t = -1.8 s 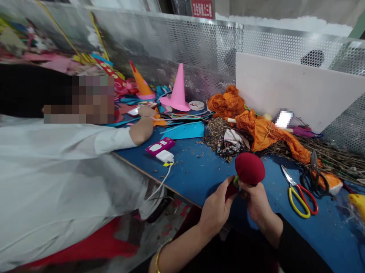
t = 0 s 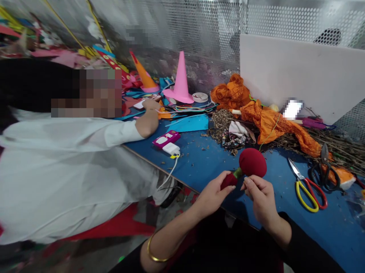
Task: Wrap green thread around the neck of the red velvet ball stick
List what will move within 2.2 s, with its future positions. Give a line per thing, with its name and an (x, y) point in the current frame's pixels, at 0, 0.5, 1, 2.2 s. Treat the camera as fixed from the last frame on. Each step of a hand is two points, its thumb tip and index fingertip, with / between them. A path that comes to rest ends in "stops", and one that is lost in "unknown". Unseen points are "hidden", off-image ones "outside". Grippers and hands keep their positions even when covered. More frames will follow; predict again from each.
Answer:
red velvet ball stick: (250, 165) (256, 170) (237, 186) (243, 167)
green thread: (242, 178) (259, 163) (258, 165) (249, 178)
left hand: (235, 185)/(236, 177) (235, 190)/(238, 191) (231, 192)/(238, 186) (212, 182)/(223, 172)
right hand: (246, 178)/(243, 191) (248, 180)/(241, 192) (249, 178)/(241, 187) (253, 188)/(257, 194)

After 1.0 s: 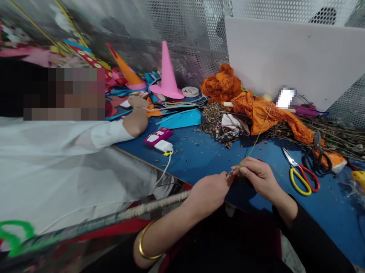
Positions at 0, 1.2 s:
red velvet ball stick: (232, 177) (237, 158)
green thread: (249, 155) (242, 168)
left hand: (226, 183)/(233, 177) (206, 175)/(217, 164)
right hand: (240, 168)/(233, 177) (246, 178)/(251, 183)

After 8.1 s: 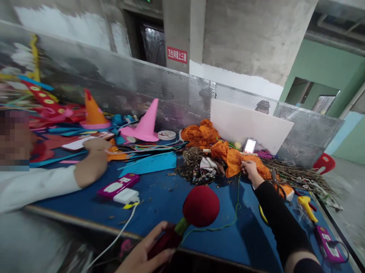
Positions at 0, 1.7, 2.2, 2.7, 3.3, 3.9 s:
red velvet ball stick: (198, 209) hidden (182, 205) (201, 198) (225, 188) (219, 190)
green thread: (237, 206) (220, 174) (166, 228) (192, 212) (211, 204) (210, 213)
right hand: (240, 161)/(241, 160) (251, 155)/(249, 160) (248, 172)/(246, 172) (251, 185)/(247, 183) (206, 215)/(203, 225) (224, 205)/(220, 223)

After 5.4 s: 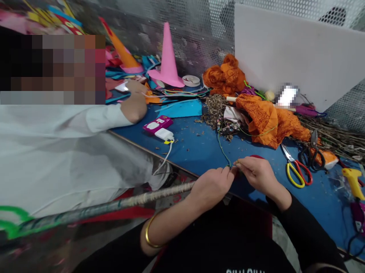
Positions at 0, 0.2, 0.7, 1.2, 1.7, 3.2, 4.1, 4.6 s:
red velvet ball stick: (234, 170) (234, 171) (233, 173) (245, 172) (247, 152) (241, 152) (250, 157) (231, 174)
green thread: (226, 156) (228, 155) (228, 155) (249, 151) (231, 163) (233, 162) (242, 152) (243, 152)
left hand: (227, 176)/(231, 173) (228, 178)/(234, 171) (227, 180)/(235, 175) (218, 181)/(223, 171) (225, 178)/(223, 166) (229, 173)/(229, 164) (223, 178)/(231, 169) (224, 180)/(236, 171)
right hand: (238, 166)/(237, 173) (238, 164)/(239, 174) (237, 166)/(237, 175) (264, 142)/(262, 149) (231, 171)/(227, 167) (239, 170)/(234, 181) (240, 161)/(233, 166) (240, 159)/(232, 164)

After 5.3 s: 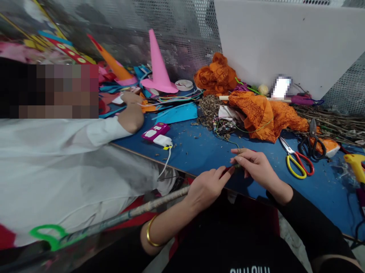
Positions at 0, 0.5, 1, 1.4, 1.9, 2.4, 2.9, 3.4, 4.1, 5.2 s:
red velvet ball stick: (229, 171) (239, 168) (223, 135) (242, 139) (234, 139) (239, 143) (238, 142) (241, 145) (250, 147) (243, 156)
green thread: (236, 147) (249, 147) (256, 158) (231, 153) (232, 158) (235, 162) (231, 160) (227, 155) (228, 160) (247, 141)
left hand: (223, 178)/(233, 169) (212, 178)/(221, 167) (207, 166)/(209, 151) (226, 167)/(228, 155) (224, 166)/(224, 165) (230, 168)/(228, 171) (225, 162)/(228, 161) (221, 166)/(223, 156) (226, 171)/(227, 169) (221, 171)/(223, 163)
right hand: (235, 158)/(230, 164) (258, 138)/(260, 147) (274, 130)/(275, 130) (224, 174)/(221, 161) (245, 162)/(237, 176) (240, 159)/(237, 174) (235, 164)/(230, 174) (229, 173)/(223, 176) (228, 158)/(237, 169) (256, 133)/(259, 140)

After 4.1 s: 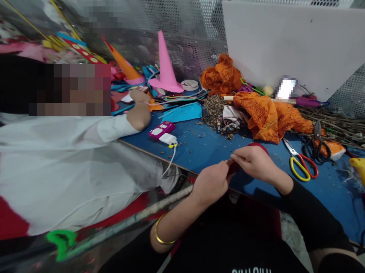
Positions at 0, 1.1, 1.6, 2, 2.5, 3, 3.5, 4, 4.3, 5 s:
red velvet ball stick: (254, 147) (247, 157) (240, 136) (239, 136) (239, 139) (244, 145) (251, 144) (233, 167) (233, 164) (248, 153)
green thread: (233, 159) (251, 141) (228, 150) (224, 154) (231, 162) (227, 160) (233, 162) (235, 162) (237, 160) (239, 154)
left hand: (230, 171)/(230, 169) (225, 170)/(227, 162) (221, 162)/(222, 153) (222, 160)/(225, 155) (229, 166)/(230, 155) (230, 167)/(230, 163) (231, 168)/(233, 166) (233, 172)/(234, 163) (227, 172)/(232, 163) (221, 170)/(230, 160)
right hand: (233, 157)/(241, 168) (261, 134)/(263, 141) (229, 163)/(225, 160) (238, 167)/(230, 178) (234, 161)/(235, 176) (229, 165)/(229, 181) (234, 161)/(233, 174) (234, 157)/(231, 168) (235, 153)/(232, 161) (249, 140)/(250, 152)

